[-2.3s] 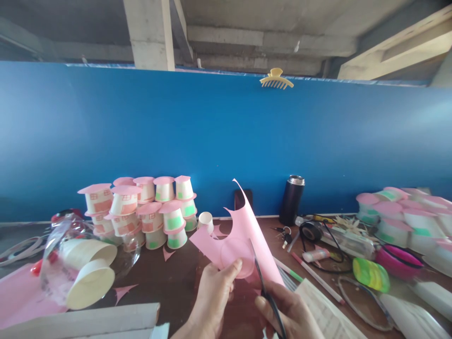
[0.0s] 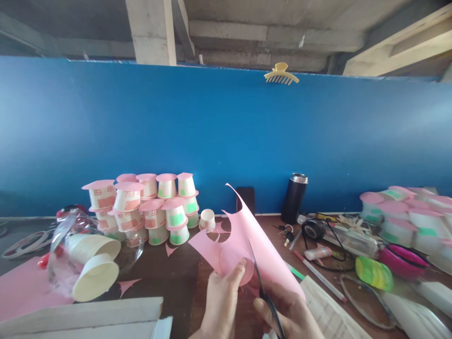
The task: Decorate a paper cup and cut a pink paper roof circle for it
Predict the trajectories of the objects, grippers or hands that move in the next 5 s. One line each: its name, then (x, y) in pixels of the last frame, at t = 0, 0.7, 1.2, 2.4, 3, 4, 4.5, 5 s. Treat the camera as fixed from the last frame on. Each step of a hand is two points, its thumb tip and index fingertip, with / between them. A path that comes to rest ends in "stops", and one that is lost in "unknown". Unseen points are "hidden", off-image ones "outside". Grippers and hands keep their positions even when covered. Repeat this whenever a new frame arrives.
black scissors: (263, 293) (265, 293) (265, 292) (266, 292) (266, 291) (272, 290) stops
pink paper sheet with cutouts: (254, 240) (256, 242) (259, 245) (260, 245) (261, 246) (262, 245) (270, 243) (270, 243)
left hand: (244, 258)/(243, 264) (246, 259)/(246, 264) (247, 258)/(248, 262) (244, 256)/(247, 261) (246, 259)/(248, 267) (248, 256)/(250, 262) (250, 257)/(252, 264) (250, 256)/(247, 278)
right hand: (253, 299)/(244, 288) (253, 297)/(248, 303) (255, 295)/(245, 292) (256, 299)/(247, 300) (256, 302)/(252, 302) (262, 295)/(258, 305) (266, 295)/(254, 289) (265, 296)/(270, 317)

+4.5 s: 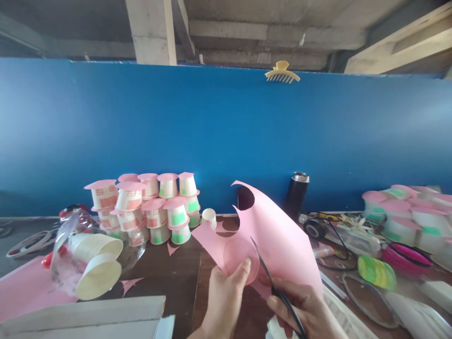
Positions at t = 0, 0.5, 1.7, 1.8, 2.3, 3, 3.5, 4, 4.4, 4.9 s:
pink paper sheet with cutouts: (272, 242) (271, 242) (278, 241) (280, 241) (283, 241) (284, 241) (282, 243) (279, 243) (273, 241) (275, 248)
left hand: (251, 256)/(253, 263) (252, 255)/(248, 276) (256, 256)/(256, 265) (255, 257)/(256, 266) (251, 255)/(255, 264) (251, 254)/(247, 277) (253, 254)/(252, 269) (250, 255)/(254, 261) (248, 253)/(254, 254) (251, 254)/(253, 261)
right hand: (268, 294)/(255, 287) (267, 295)/(271, 315) (268, 292)/(257, 279) (266, 295)/(257, 280) (269, 291)/(259, 277) (272, 292)/(259, 282) (270, 291)/(260, 279) (270, 291)/(261, 280) (264, 297)/(251, 285) (266, 296)/(256, 282)

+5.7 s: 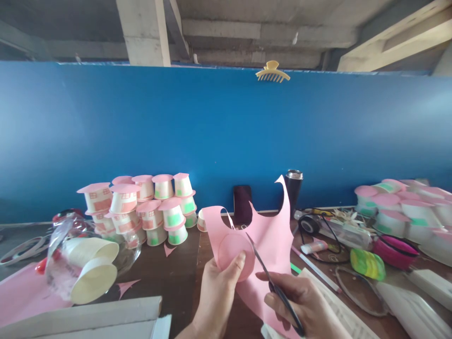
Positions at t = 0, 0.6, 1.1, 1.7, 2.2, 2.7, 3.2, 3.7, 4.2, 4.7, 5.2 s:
left hand: (243, 250)/(247, 259) (242, 253)/(247, 258) (241, 251)/(246, 261) (239, 249)/(242, 259) (243, 249)/(244, 254) (244, 249)/(246, 254) (243, 249)/(247, 251) (242, 250)/(246, 251) (237, 246)/(243, 249) (236, 246)/(241, 251) (239, 248)/(241, 262)

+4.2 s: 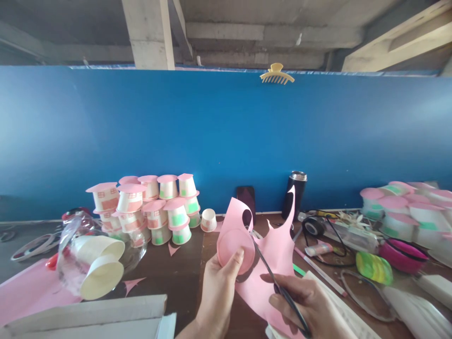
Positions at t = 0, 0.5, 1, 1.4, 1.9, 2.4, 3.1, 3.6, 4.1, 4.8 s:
left hand: (242, 246)/(247, 250) (241, 246)/(246, 251) (244, 248)/(246, 263) (248, 249)/(252, 258) (250, 251)/(253, 256) (251, 249)/(256, 254) (250, 249)/(247, 267) (249, 250)/(254, 256) (250, 251)/(256, 257) (251, 251)/(254, 252)
right hand: (267, 292)/(259, 282) (267, 290)/(259, 281) (263, 295)/(256, 283) (264, 293)/(257, 278) (266, 292)/(259, 280) (268, 290)/(260, 277) (268, 291)/(259, 277) (264, 291)/(256, 277) (267, 290)/(257, 277) (268, 291)/(263, 297)

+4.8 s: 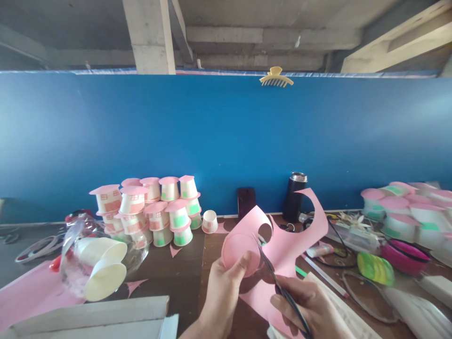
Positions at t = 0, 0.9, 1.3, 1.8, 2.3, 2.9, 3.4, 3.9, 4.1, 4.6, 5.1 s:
left hand: (252, 252)/(255, 253) (250, 251)/(254, 251) (247, 246)/(251, 249) (248, 250)/(252, 260) (250, 252)/(256, 253) (249, 251)/(255, 252) (247, 250)/(252, 250) (245, 249)/(249, 250) (244, 249)/(249, 252) (243, 249)/(248, 251) (242, 250)/(241, 264)
right hand: (269, 291)/(264, 298) (267, 291)/(258, 280) (266, 291)/(259, 279) (264, 291)/(255, 280) (269, 289)/(268, 302) (270, 291)/(279, 311) (270, 290)/(281, 310) (269, 291)/(280, 311) (270, 291)/(281, 313) (269, 292)/(276, 310) (262, 293)/(259, 296)

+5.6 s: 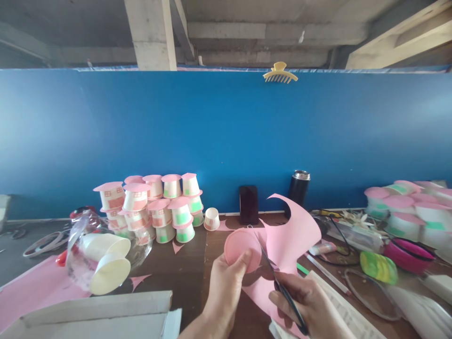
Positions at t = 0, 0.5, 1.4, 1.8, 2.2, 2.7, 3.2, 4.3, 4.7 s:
left hand: (252, 248)/(254, 256) (253, 249)/(257, 255) (254, 248)/(256, 257) (252, 248)/(255, 250) (250, 247)/(253, 247) (246, 245)/(250, 246) (252, 245)/(254, 248) stops
right hand: (266, 288)/(268, 302) (268, 285)/(261, 275) (270, 285)/(265, 290) (269, 286)/(272, 302) (269, 287)/(273, 302) (268, 288)/(265, 290) (266, 288)/(259, 281) (271, 285)/(283, 311) (270, 285)/(264, 284)

